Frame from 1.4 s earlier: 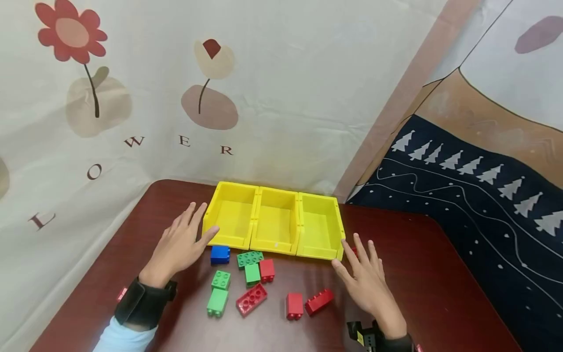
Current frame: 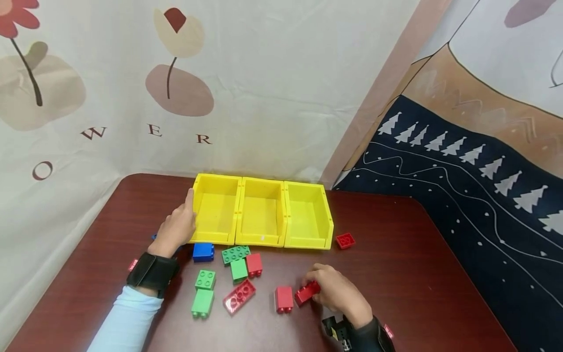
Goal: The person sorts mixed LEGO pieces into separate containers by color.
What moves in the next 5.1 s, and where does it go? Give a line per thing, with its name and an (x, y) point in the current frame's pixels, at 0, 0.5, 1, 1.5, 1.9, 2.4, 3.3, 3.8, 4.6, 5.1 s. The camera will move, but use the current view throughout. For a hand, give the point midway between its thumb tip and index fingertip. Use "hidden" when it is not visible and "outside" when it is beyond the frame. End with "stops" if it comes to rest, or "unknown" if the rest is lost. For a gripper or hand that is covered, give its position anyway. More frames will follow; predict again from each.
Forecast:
long red brick: (306, 292) (306, 292) (309, 291) (312, 238) (303, 203) (296, 201) (295, 205) stops
right hand: (311, 297) (310, 295) (312, 293) (313, 242) (307, 208) (301, 207) (299, 212) (302, 200) (275, 288) (275, 308)

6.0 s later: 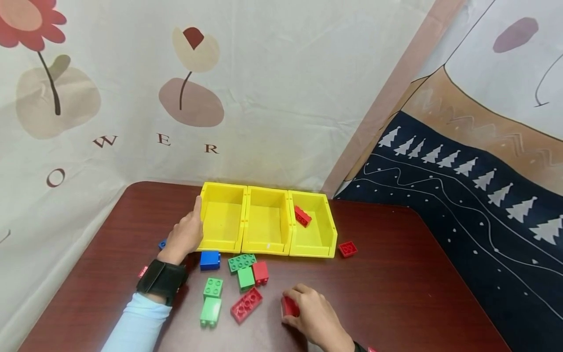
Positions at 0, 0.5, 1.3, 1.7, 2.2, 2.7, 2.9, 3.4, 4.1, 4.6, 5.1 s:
square red brick: (289, 306) (289, 304) (318, 212) (306, 203) (300, 220) (300, 220) (300, 221) (301, 228) stops
right hand: (283, 313) (284, 309) (312, 216) (302, 210) (297, 228) (297, 231) (297, 231) (301, 222) (349, 231) (344, 252) (345, 251)

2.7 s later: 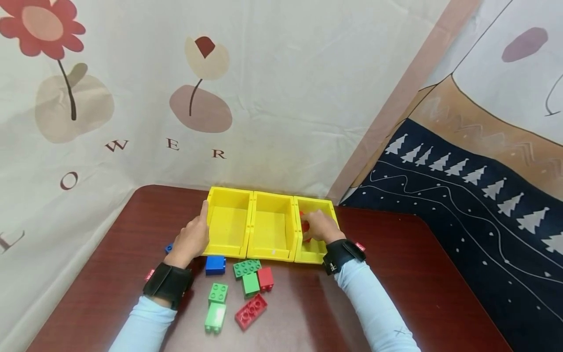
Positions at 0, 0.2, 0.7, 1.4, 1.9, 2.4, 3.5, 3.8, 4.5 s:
small flat red brick: (352, 257) (352, 257) (352, 257) (352, 257) (354, 255) (353, 255) (323, 206) (311, 203) (306, 211)
right hand: (302, 236) (303, 236) (306, 227) (354, 238) (350, 258) (350, 258) (320, 207) (306, 207) (304, 217)

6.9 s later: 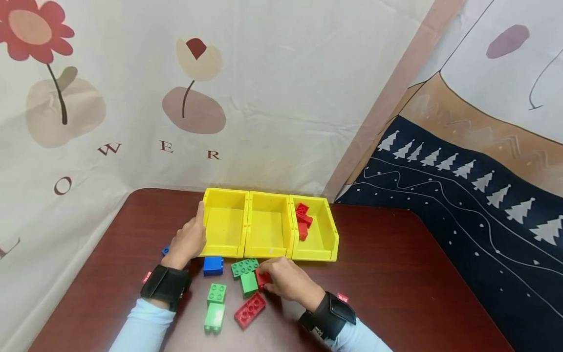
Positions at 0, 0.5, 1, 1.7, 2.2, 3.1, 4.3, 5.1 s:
square red brick: (262, 279) (267, 271) (301, 215) (305, 221) stops
long red brick: (250, 310) (250, 310) (250, 310) (250, 310) (250, 310) (250, 310) (245, 316) (307, 209)
right hand: (261, 284) (266, 276) (303, 221) (306, 228) (304, 226) (275, 248) (244, 323) (303, 215)

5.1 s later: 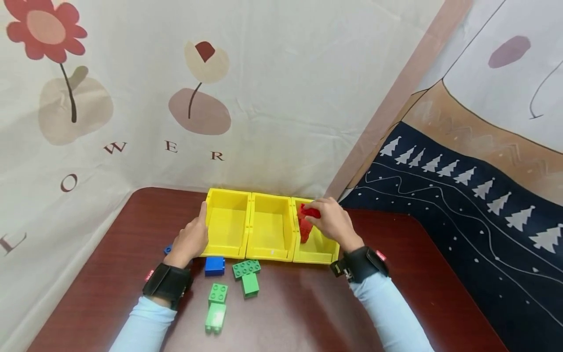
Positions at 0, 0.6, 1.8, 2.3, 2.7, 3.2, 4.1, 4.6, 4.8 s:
square green brick: (250, 285) (250, 285) (250, 285) (250, 285) (249, 286) (248, 286) (264, 219) (259, 210) (259, 214)
right hand: (305, 217) (304, 210) (277, 229) (242, 281) (243, 297) (246, 293) (262, 224) (259, 214) (260, 216)

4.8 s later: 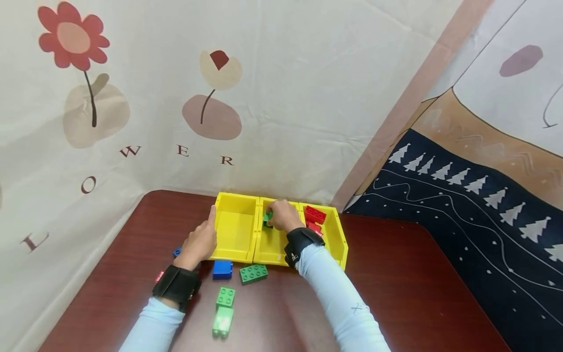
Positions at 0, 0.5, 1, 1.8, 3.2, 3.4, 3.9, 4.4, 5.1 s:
long green brick: (253, 274) (253, 274) (253, 274) (249, 272) (266, 237) (274, 216) (268, 214) stops
right hand: (268, 220) (270, 225) (268, 223) (249, 274) (265, 243) (274, 221) (269, 216) (267, 218) (253, 227)

